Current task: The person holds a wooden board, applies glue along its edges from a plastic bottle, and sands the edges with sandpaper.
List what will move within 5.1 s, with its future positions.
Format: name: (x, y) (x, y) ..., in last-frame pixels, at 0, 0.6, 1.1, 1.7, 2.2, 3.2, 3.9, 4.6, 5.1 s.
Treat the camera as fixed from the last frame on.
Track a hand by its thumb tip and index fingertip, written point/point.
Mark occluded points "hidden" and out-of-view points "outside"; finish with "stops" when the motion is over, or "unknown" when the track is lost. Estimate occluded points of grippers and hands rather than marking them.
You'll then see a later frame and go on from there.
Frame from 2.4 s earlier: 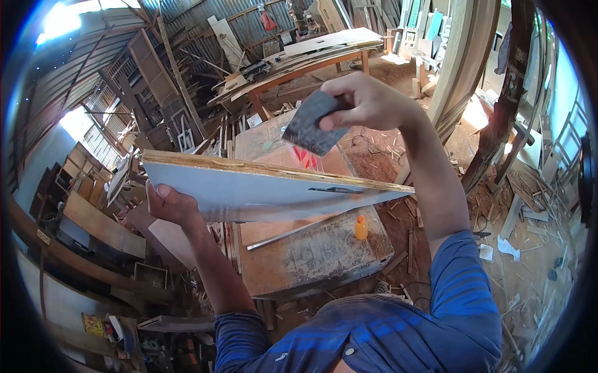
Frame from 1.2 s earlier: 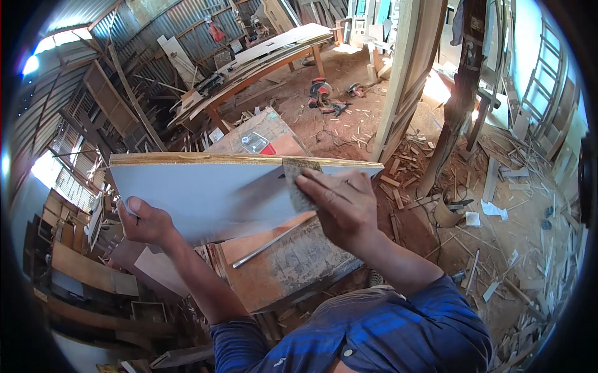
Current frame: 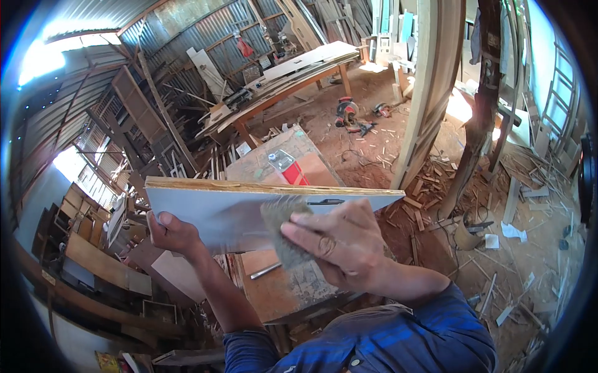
white laminated plywood board: (250, 213) (232, 218) (227, 222) (216, 239) (232, 217) (240, 210) (241, 213) (242, 210) (246, 211)
piece of sandpaper: (287, 230) (235, 230) (189, 199) (142, 199) (163, 161) (316, 165) (318, 175) (358, 170) (340, 184)
left hand: (158, 213)/(162, 207) (159, 208)/(166, 209) (156, 202)/(162, 207) (155, 199)/(160, 206) (146, 202)/(154, 206) (136, 207)/(147, 210) (135, 204)/(147, 206) (136, 205)/(141, 202) (136, 205)/(147, 208)
right hand: (314, 247)/(287, 227) (262, 254)/(226, 228) (222, 224)/(177, 197) (181, 214)/(130, 196) (184, 153)/(163, 166) (328, 167)/(319, 161) (329, 181)/(317, 178) (363, 179)/(356, 169) (351, 204)/(339, 183)

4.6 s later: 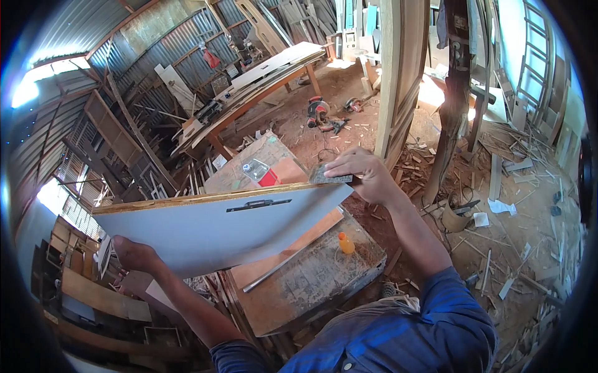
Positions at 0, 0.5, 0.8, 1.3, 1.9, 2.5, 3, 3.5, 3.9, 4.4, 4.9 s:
piece of sandpaper: (329, 174) (310, 193) (296, 214) (267, 208) (306, 194) (339, 191) (351, 207) (352, 182) (368, 186) (381, 186) (299, 186)
right hand: (336, 182)/(326, 173) (325, 211)/(309, 191) (312, 228)/(290, 209) (286, 228)/(261, 206) (321, 209)/(303, 190) (348, 207)/(338, 192) (365, 214)/(353, 202) (363, 191)/(353, 180) (376, 193)/(367, 182) (386, 186)/(380, 180) (317, 189)/(305, 187)

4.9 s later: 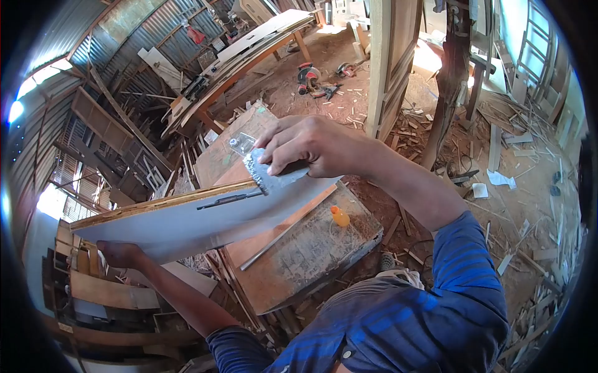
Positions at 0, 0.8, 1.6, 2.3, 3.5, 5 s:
piece of sandpaper: (271, 172) (347, 155) (366, 143) (367, 157) (345, 163) (353, 152)
right hand: (293, 173)/(276, 172) (358, 160)/(351, 155) (376, 149)/(366, 142) (377, 160)/(371, 156) (358, 170)/(348, 156) (354, 150)/(361, 153)

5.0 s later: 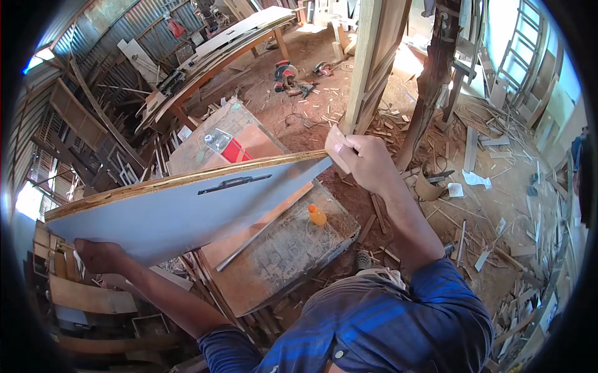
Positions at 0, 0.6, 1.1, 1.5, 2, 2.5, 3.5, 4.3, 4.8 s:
white laminated plywood board: (185, 213) (185, 212) (184, 215) (182, 212) (182, 210) (178, 214) (159, 222) (159, 224) (151, 219)
piece of sandpaper: (338, 149) (303, 185) (306, 178) (281, 205) (269, 176) (208, 232) (99, 244) (70, 295) (263, 214)
left hand: (76, 236)/(88, 237) (77, 244)/(87, 237) (76, 245)/(88, 240) (77, 247)/(84, 238) (76, 240)/(87, 235) (77, 239)/(86, 234) (77, 229)/(88, 227) (76, 228)/(84, 214) (69, 236)/(77, 235)
right hand: (340, 147)/(346, 150) (313, 204)/(304, 183) (319, 194)/(307, 176) (305, 216)/(286, 202) (286, 201)/(266, 182) (241, 248)/(207, 233) (138, 275)/(85, 258) (89, 307)/(68, 298) (272, 219)/(270, 205)

